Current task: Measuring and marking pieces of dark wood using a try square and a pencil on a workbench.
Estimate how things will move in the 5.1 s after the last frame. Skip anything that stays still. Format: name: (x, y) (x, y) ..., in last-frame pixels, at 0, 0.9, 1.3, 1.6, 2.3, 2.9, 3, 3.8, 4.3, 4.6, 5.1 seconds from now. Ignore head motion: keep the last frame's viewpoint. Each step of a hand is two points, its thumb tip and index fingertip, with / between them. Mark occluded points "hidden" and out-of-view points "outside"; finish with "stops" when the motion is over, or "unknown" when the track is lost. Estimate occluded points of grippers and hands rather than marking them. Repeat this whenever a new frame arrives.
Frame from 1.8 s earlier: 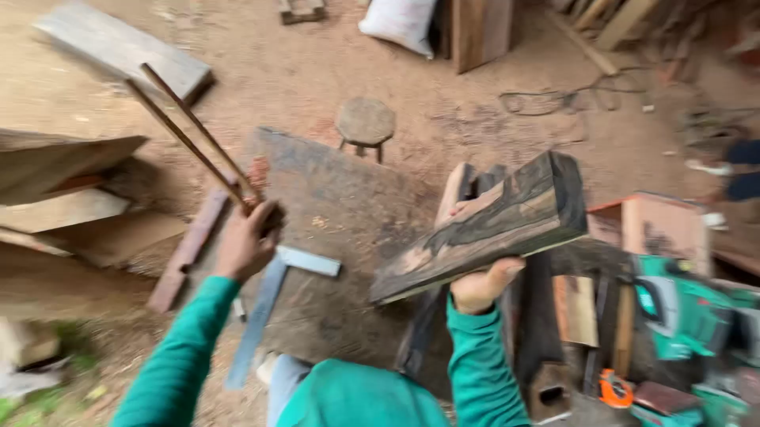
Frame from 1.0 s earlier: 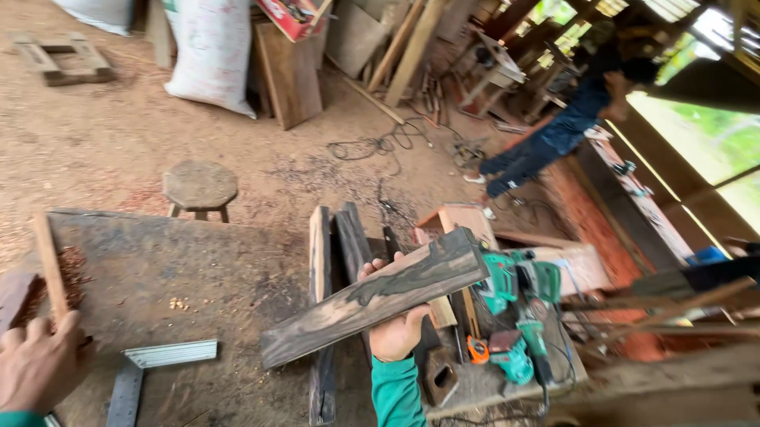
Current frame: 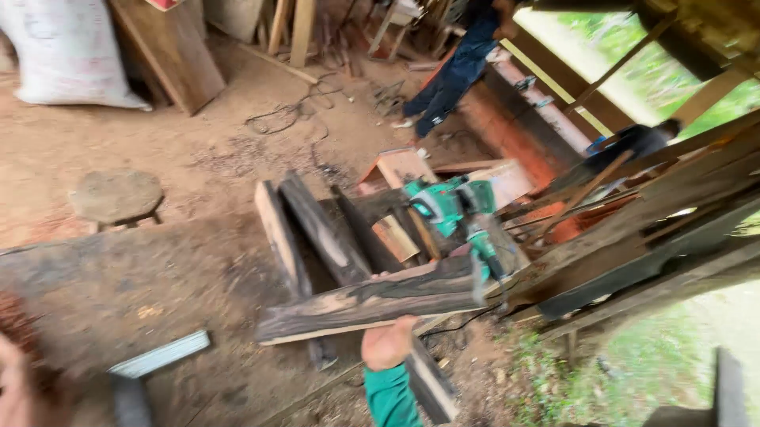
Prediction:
short dark wood plank with notched end: (374, 304) (362, 293) (346, 267) (284, 307) (288, 343) (297, 361) (295, 363) (287, 361) (286, 355) (296, 348) (302, 344)
wooden marking gauge: (14, 363) (43, 357) stops
metal try square: (137, 377) (137, 377) (137, 377) (142, 416) (120, 417) (122, 388) (123, 384) (134, 361) stops
dark wood plank with pale edge: (292, 270) (292, 270) (292, 270) (292, 270) (292, 270) (292, 270) (292, 270) (302, 260) (311, 254) stops
left hand: (71, 369)/(15, 334) outside/(76, 420) outside outside outside outside outside outside outside/(107, 426) outside outside
right hand: (415, 323)/(410, 276) (323, 325)/(334, 284) (332, 308)/(342, 278) (285, 304)/(282, 289) (255, 357)/(277, 331) (263, 370)/(283, 343) (260, 368)/(278, 340) (322, 334)/(343, 291) (286, 394)/(294, 332) (307, 357)/(307, 323) (290, 366)/(313, 323)

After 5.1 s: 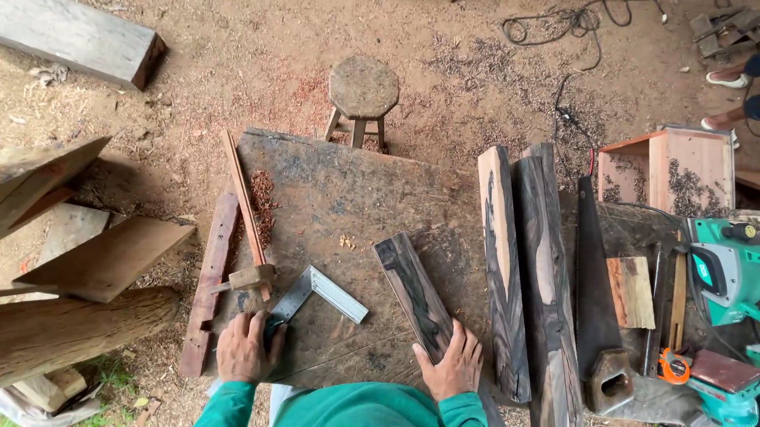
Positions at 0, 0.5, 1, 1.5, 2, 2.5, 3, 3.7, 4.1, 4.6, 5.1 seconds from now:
right hand: (417, 347)/(458, 321) (415, 347)/(457, 321) (419, 352)/(458, 319) (431, 349)/(459, 317) stops

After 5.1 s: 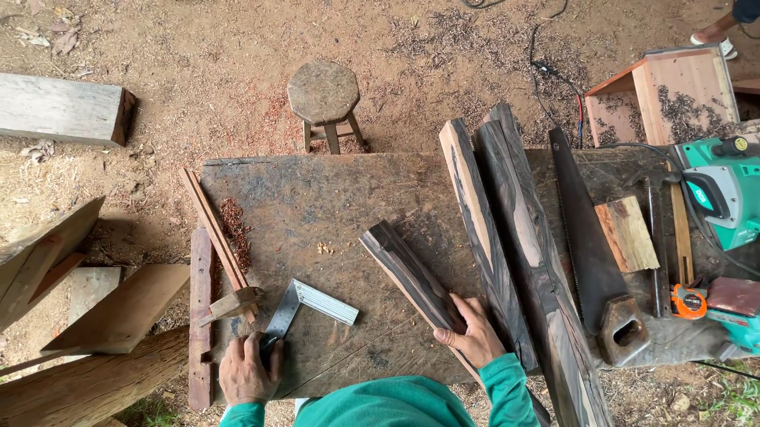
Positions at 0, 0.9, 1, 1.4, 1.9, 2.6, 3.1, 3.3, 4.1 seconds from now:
right hand: (436, 333)/(456, 298) (414, 342)/(448, 298) stops

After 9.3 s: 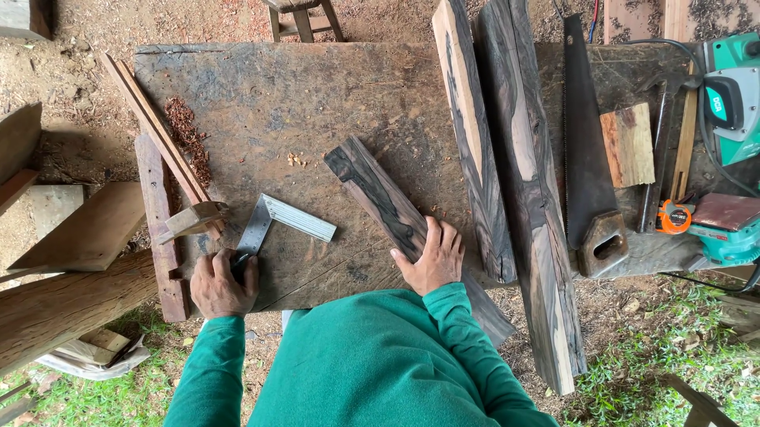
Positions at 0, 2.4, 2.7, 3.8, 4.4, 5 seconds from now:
long dark wood plank with knot: (531, 184) (531, 184) (531, 184) (526, 199) (521, 193) (526, 198)
left hand: (252, 260)/(231, 252) (231, 259)/(211, 258) (225, 254)/(206, 253) (253, 248)/(222, 239) (246, 242)/(220, 235) (235, 236)/(207, 235)

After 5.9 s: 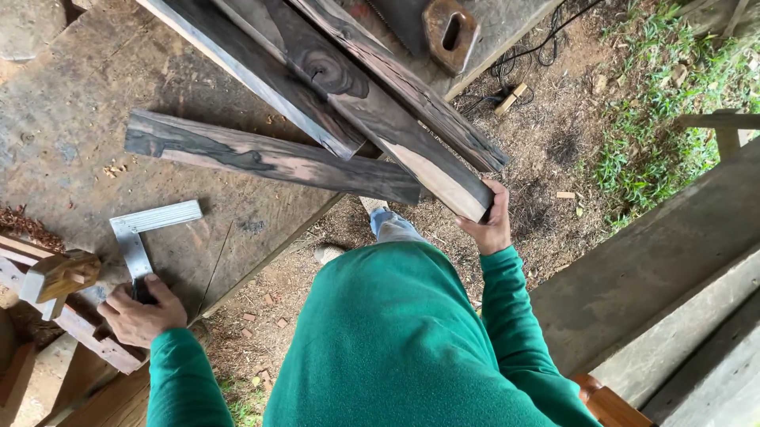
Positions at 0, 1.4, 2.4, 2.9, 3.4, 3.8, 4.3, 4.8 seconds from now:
left hand: (152, 282)/(129, 294) (161, 271)/(137, 283) (164, 270)/(138, 282) (159, 271)/(132, 282) (148, 286)/(128, 296) stops
right hand: (456, 222)/(483, 181) (455, 211)/(486, 181) (455, 214)/(486, 183) (453, 215)/(485, 185) (447, 213)/(479, 180) (494, 197)/(478, 187) (472, 198)/(473, 191) (474, 198)/(458, 198)

